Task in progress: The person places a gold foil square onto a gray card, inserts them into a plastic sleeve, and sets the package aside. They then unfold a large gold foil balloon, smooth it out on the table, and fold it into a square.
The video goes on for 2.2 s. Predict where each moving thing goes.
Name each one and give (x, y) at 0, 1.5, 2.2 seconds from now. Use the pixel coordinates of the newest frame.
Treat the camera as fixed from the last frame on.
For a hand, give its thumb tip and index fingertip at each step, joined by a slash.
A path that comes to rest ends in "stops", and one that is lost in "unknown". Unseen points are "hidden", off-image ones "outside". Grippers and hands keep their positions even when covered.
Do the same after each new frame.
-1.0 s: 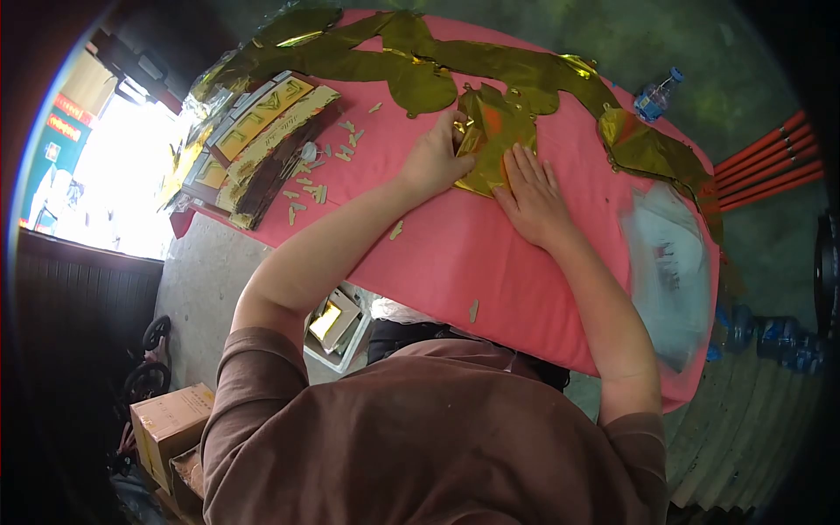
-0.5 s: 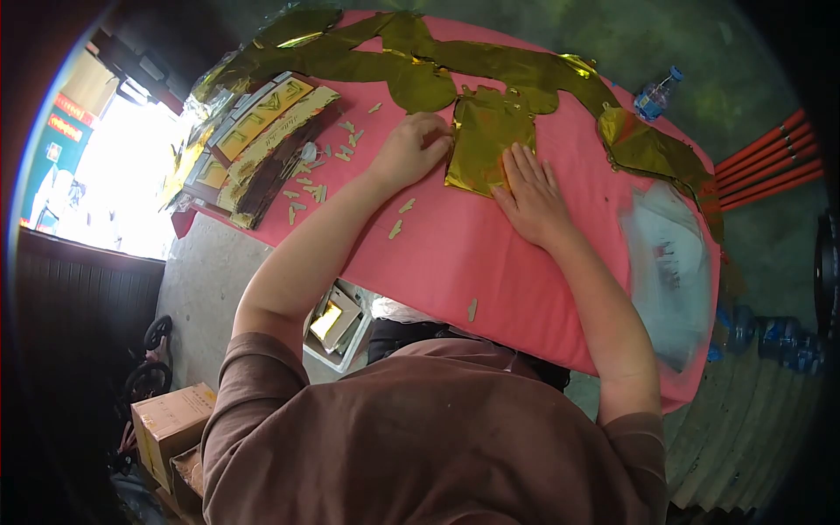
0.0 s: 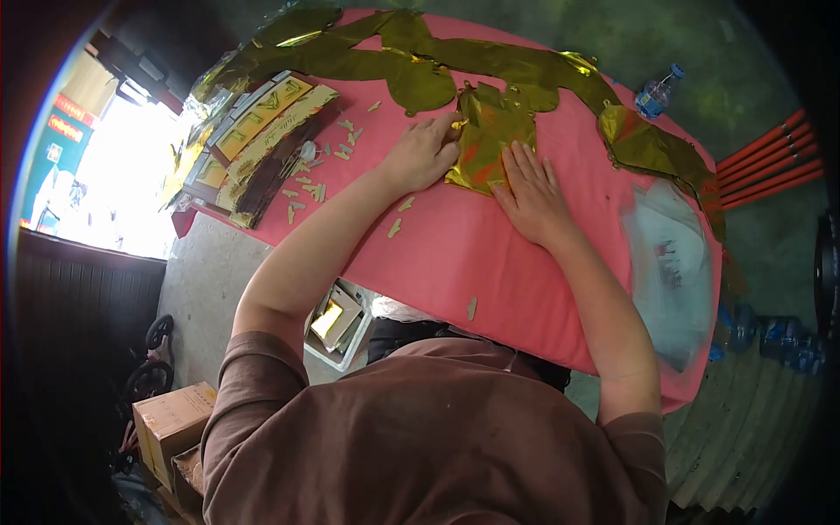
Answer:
left hand: (454, 148)/(459, 122) (460, 131)/(445, 116) (460, 132)/(449, 132)

